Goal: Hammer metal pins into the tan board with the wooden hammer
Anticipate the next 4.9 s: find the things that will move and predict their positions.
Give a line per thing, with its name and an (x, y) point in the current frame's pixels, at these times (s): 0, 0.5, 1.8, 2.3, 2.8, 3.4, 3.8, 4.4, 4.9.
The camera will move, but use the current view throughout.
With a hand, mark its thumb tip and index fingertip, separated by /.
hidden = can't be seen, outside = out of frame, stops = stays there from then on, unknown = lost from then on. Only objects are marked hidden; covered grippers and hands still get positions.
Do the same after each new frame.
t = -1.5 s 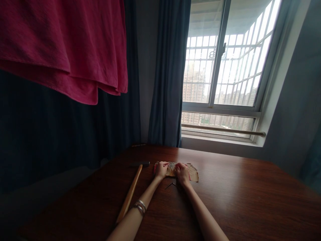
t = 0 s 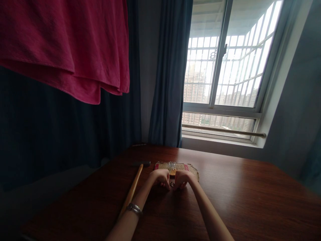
left hand: (169, 191)/(166, 187) (170, 164)/(169, 161) (170, 165)/(171, 164) (170, 163)/(170, 164) (168, 180)/(166, 179) (168, 174)/(168, 174) (171, 167)/(172, 164) (171, 165)/(172, 165) (173, 161)/(172, 161)
right hand: (176, 191)/(176, 186) (180, 163)/(179, 160) (177, 166)/(175, 168) (177, 164)/(176, 166) (176, 183)/(178, 181) (173, 181)/(177, 180) (176, 168)/(173, 164) (176, 166)/(175, 167) (176, 163)/(175, 165)

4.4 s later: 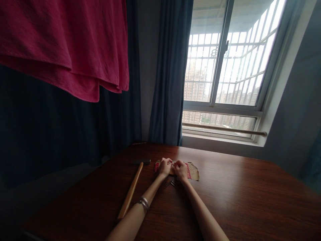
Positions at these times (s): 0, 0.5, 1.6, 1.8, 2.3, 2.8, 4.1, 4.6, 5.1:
tan board with red stripes: (177, 169) (177, 169) (177, 169) (177, 169) (177, 169) (176, 169) (178, 168) (179, 166) (201, 173)
bunch of metal pins: (172, 183) (172, 183) (163, 184) (164, 182) (164, 179) (164, 182) stops
left hand: (171, 163)/(172, 163) (173, 159)/(172, 160) (162, 186)/(156, 186) (160, 186)/(157, 185) (167, 183)/(158, 183) (163, 166)/(162, 167) unknown
right hand: (176, 164)/(175, 165) (176, 161)/(175, 164) (167, 188)/(164, 186) (168, 184)/(166, 184) (167, 183)/(166, 179) (179, 169)/(179, 161) (178, 173)/(181, 161) (179, 169)/(183, 156) (209, 165)/(207, 164)

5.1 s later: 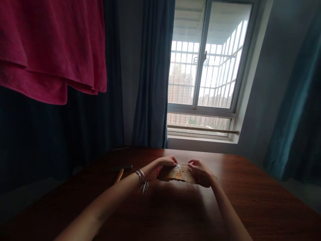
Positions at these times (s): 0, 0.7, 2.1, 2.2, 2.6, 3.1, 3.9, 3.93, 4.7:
tan board with red stripes: (183, 174) (194, 193) stops
metal pin: hidden hidden (141, 189) (141, 189) (141, 188) (153, 171) (181, 181) stops
left hand: (177, 169)/(178, 170) (185, 181)/(186, 183) (145, 174)/(148, 175) (142, 178)/(144, 178) (139, 183)/(141, 184) (152, 174)/(153, 174) (181, 179)/(181, 179) (181, 179)/(181, 180) (179, 182)/(180, 182)
right hand: (189, 165)/(188, 165) (197, 184)/(196, 183) (199, 177)/(198, 179) (199, 177)/(198, 179) (200, 179)/(198, 180) (198, 178)/(197, 180) (195, 181)/(193, 181) (195, 181)/(192, 181) (149, 189)/(147, 184)

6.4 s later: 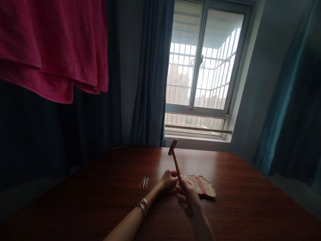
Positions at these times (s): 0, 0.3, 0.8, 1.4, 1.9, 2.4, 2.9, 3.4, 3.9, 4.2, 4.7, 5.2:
wooden-handled hammer: (179, 173) (200, 188) (190, 188) (191, 188) (190, 190) (190, 188) (190, 189) (189, 189) (189, 190) (189, 190) (189, 189) (217, 193)
right hand: (180, 174)/(177, 177) (201, 194)/(202, 202) (196, 198)/(196, 207) (194, 198)/(194, 206) (194, 199)/(194, 206) (194, 198)/(193, 205) (194, 198)/(193, 205) (193, 198)/(190, 203) (193, 199)/(190, 204) (193, 199)/(190, 204) (194, 199)/(192, 204) (215, 207)/(217, 199)

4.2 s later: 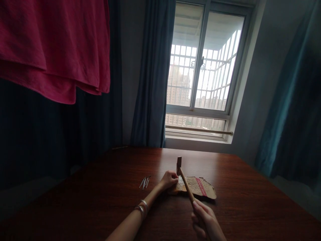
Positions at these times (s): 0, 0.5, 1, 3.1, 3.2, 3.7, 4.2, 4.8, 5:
wooden-handled hammer: (190, 191) (190, 190) (218, 195) (232, 205) (232, 205) (233, 206) (234, 211) stops
metal pin: (141, 183) (141, 183) (141, 183) (141, 184) (141, 185) (142, 183) (179, 187) (183, 188) (186, 176)
left hand: (177, 179)/(178, 180) (177, 179)/(178, 180) (177, 179)/(179, 180) (139, 183)/(139, 183) (140, 184)/(140, 184) (139, 183)/(139, 183) (176, 185)/(176, 186) (181, 187)/(181, 189) (175, 176)/(177, 172)
right hand: (193, 201)/(190, 206) (195, 200)/(192, 205) (216, 209)/(217, 200) (238, 222)/(237, 220) (239, 222)/(238, 219) (241, 221)/(242, 217) (185, 195)/(180, 192) (183, 185)/(181, 185) (185, 173)/(183, 174)

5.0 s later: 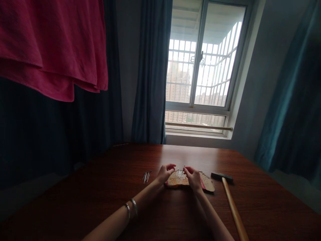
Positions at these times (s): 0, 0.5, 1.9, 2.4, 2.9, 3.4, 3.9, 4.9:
wooden-handled hammer: (231, 202) (231, 202) (231, 202) (231, 202) (231, 195) (199, 187) (195, 186) (194, 187)
left hand: (174, 170)/(176, 167) (175, 171)/(178, 163) (180, 172)/(180, 171) stops
right hand: (185, 168)/(182, 169) (182, 169)/(179, 170) (183, 173)/(180, 173) (234, 218)/(243, 214) (237, 213)/(236, 210) (210, 203)/(205, 196) (205, 200)/(201, 194) (204, 200)/(199, 194)

